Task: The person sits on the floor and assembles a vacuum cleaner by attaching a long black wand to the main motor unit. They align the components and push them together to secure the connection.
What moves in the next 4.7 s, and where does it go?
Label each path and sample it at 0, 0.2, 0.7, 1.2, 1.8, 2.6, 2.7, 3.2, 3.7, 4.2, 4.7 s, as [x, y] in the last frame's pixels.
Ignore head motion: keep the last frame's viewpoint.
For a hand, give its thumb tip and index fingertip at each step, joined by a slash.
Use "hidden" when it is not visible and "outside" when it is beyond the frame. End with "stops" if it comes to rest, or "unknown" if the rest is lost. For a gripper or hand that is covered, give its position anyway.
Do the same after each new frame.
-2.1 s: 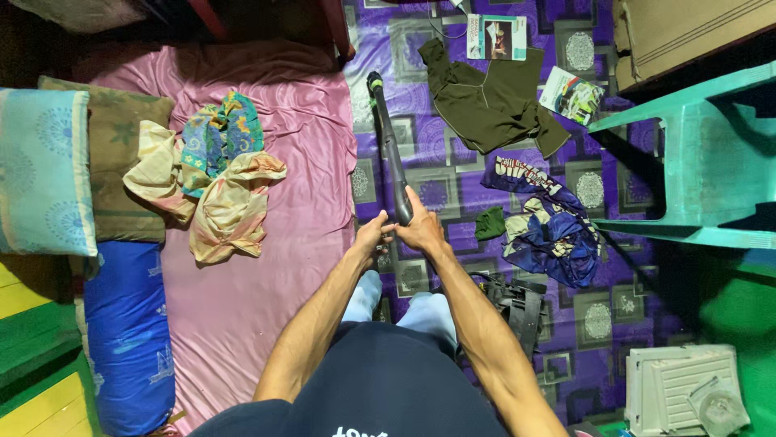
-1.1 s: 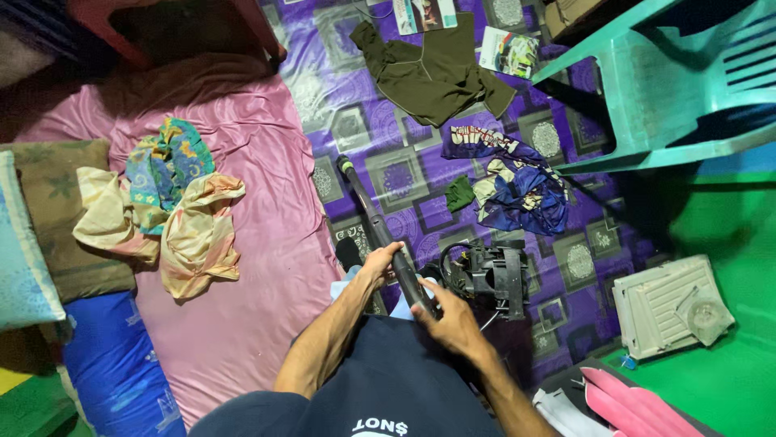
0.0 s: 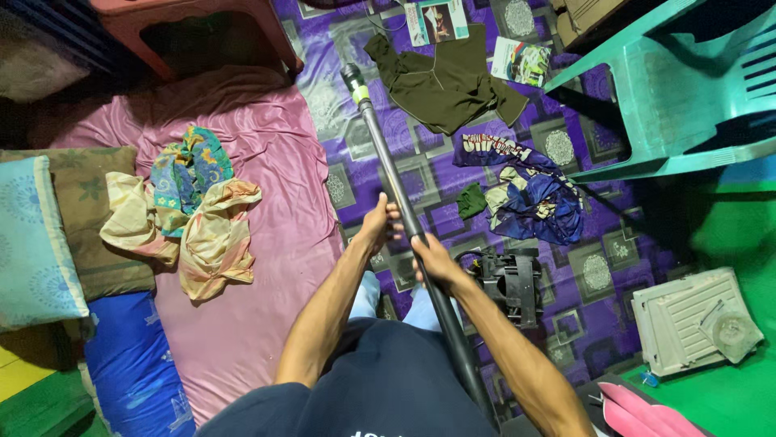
black vacuum wand with green tip: [410, 221] [401, 236] [403, 242] [441, 256] [424, 250] [422, 246] [425, 246] [437, 239] [414, 237] [389, 237] [372, 216]
left hand: [384, 193]/[399, 209] [372, 188]/[394, 201] [385, 221]/[413, 240] [422, 241]/[440, 269] [411, 140]/[406, 148] [400, 141]/[397, 152] [392, 152]/[398, 164] [430, 238]/[453, 261] [390, 207]/[417, 227] [365, 197]/[387, 214] [380, 219]/[398, 234]
right hand: [414, 238]/[411, 243] [415, 272]/[412, 272] [405, 212]/[401, 211] [418, 190]/[418, 203] [405, 228]/[411, 228] [401, 227]/[409, 233] [404, 222]/[409, 229] [401, 172]/[409, 187] [442, 243]/[430, 252] [412, 265]/[405, 278] [395, 261]/[393, 254]

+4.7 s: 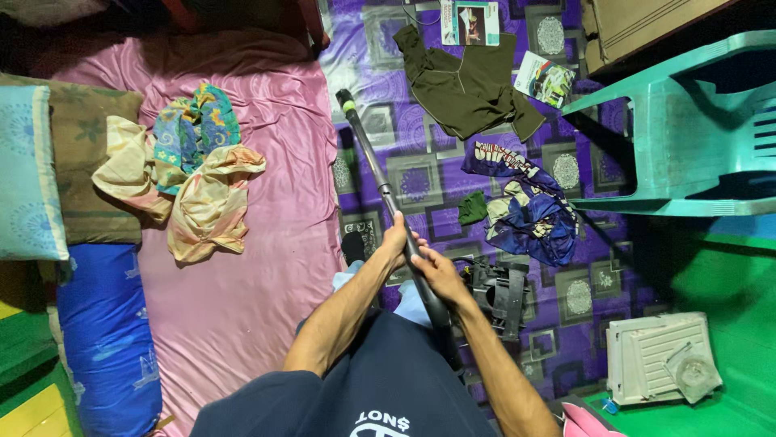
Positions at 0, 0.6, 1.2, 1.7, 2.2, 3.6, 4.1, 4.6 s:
black vacuum wand with green tip: [393, 209] [394, 224] [380, 219] [368, 177] [369, 173] [363, 169] [367, 173] [384, 223]
left hand: [397, 213]/[412, 230] [396, 232]/[412, 251] [384, 230]/[401, 246] [373, 197]/[391, 211] [378, 194]/[392, 207] [383, 194]/[391, 209] [384, 194]/[390, 210] [397, 239]/[403, 256]
right hand: [413, 257]/[410, 250] [403, 335]/[431, 292] [392, 313]/[413, 272] [377, 259]/[396, 216] [379, 253]/[399, 207] [376, 253]/[394, 210] [379, 252]/[397, 210] [397, 311]/[418, 269]

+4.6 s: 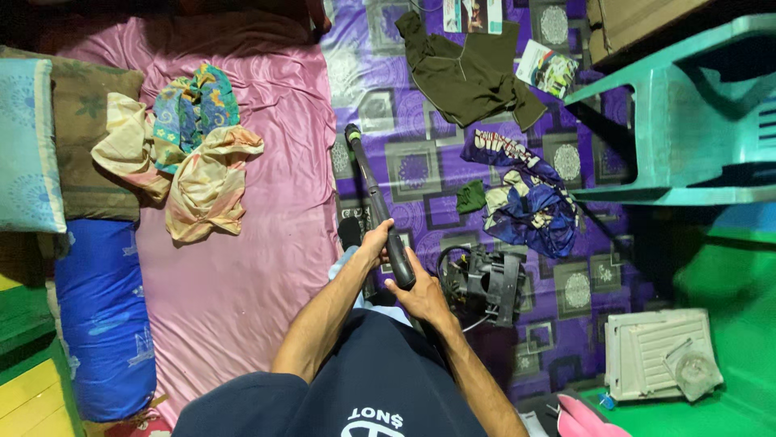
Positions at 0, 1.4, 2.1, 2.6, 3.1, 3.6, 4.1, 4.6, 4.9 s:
black vacuum wand with green tip: [377, 200] [390, 269] [376, 225] [369, 180] [356, 148] [364, 164] [384, 220] [385, 240] [377, 216]
left hand: [390, 220]/[396, 236] [408, 286]/[413, 300] [397, 253]/[403, 260] [383, 227]/[395, 225] [361, 238]/[371, 236] [357, 244]/[368, 244] [399, 239]/[410, 254] [401, 259]/[407, 280] [389, 238]/[398, 259]
right hand: [386, 284]/[409, 244] [408, 370]/[425, 323] [389, 318]/[408, 276] [383, 258]/[401, 222] [372, 213]/[387, 177] [384, 232]/[399, 194] [400, 313]/[419, 268] [392, 341]/[412, 293] [380, 315]/[402, 270]

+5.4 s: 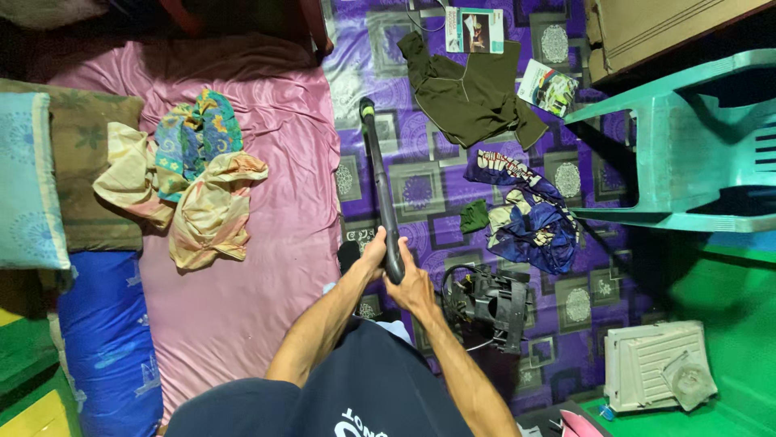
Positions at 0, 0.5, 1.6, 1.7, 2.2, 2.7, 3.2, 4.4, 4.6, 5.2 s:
black vacuum wand with green tip: [382, 186] [384, 148] [429, 217] [430, 212] [440, 189] [432, 154] [411, 85] [418, 141] [419, 149] [400, 110]
left hand: [382, 225]/[405, 239] [369, 202]/[389, 204] [449, 256]/[443, 269] [450, 250]/[445, 263] [457, 228]/[451, 240] [448, 200]/[444, 211] [421, 129]/[425, 144] [444, 177]/[439, 189] [446, 191]/[439, 201] [418, 149]/[419, 158]
right hand: [386, 273]/[403, 234] [384, 228]/[402, 189] [440, 308]/[462, 264] [445, 302]/[465, 258] [452, 275]/[472, 232] [440, 236]/[460, 196] [418, 157]/[434, 118] [440, 222]/[452, 177] [440, 234]/[455, 189] [419, 192]/[433, 148]

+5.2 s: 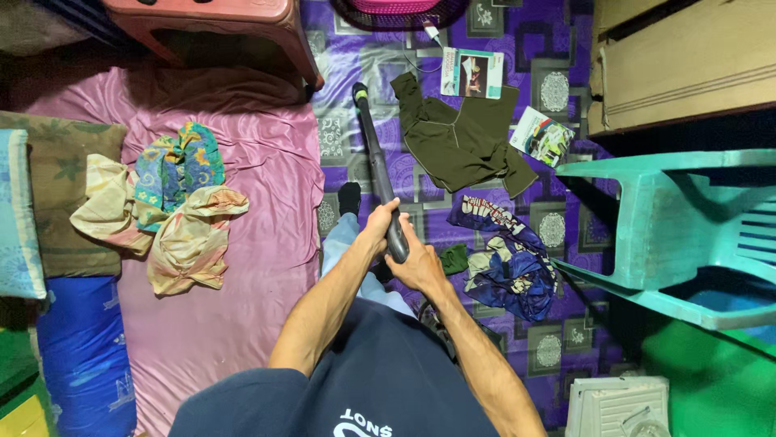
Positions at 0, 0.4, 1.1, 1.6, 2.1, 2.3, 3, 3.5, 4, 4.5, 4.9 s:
black vacuum wand with green tip: [378, 165] [369, 133] [385, 183] [397, 225] [414, 272] [417, 263] [401, 186] [403, 166] [404, 209] [402, 274] [393, 307]
left hand: [397, 200]/[398, 208] [384, 183]/[387, 196] [398, 208]/[401, 222] [416, 244]/[416, 252] [439, 303]/[440, 314] [438, 296]/[436, 305] [409, 219]/[412, 233] [409, 206]/[410, 221] [406, 233]/[407, 245] [411, 277]/[409, 284] [406, 313]/[391, 297]
right hand: [388, 259]/[406, 213] [377, 223]/[391, 180] [395, 273]/[408, 224] [416, 325]/[429, 274] [432, 383]/[450, 327] [427, 371]/[449, 320] [401, 283]/[423, 240] [400, 254]/[418, 208] [406, 308]/[425, 259] [408, 385]/[429, 330] [394, 429]/[417, 370]

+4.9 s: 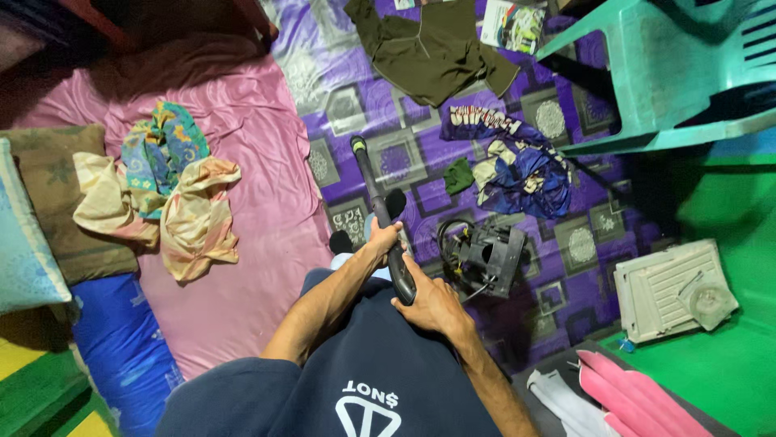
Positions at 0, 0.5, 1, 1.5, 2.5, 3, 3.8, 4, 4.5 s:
black vacuum wand with green tip: [381, 211] [384, 257] [358, 215] [334, 157] [363, 231] [361, 227] [307, 140] [305, 132] [327, 174]
left hand: [402, 225]/[385, 217] [415, 281]/[385, 259] [390, 246]/[361, 231] [357, 199]/[360, 203] [404, 264]/[403, 272] [401, 261]/[400, 273] [335, 189]/[344, 209] [329, 187]/[344, 200] [354, 198]/[357, 215]
right hand: [396, 304]/[409, 250] [400, 365]/[416, 311] [371, 319]/[387, 273] [349, 249]/[359, 203] [394, 335]/[399, 283] [394, 331]/[398, 281] [337, 227]/[342, 181] [332, 217]/[336, 169] [353, 265]/[357, 216]

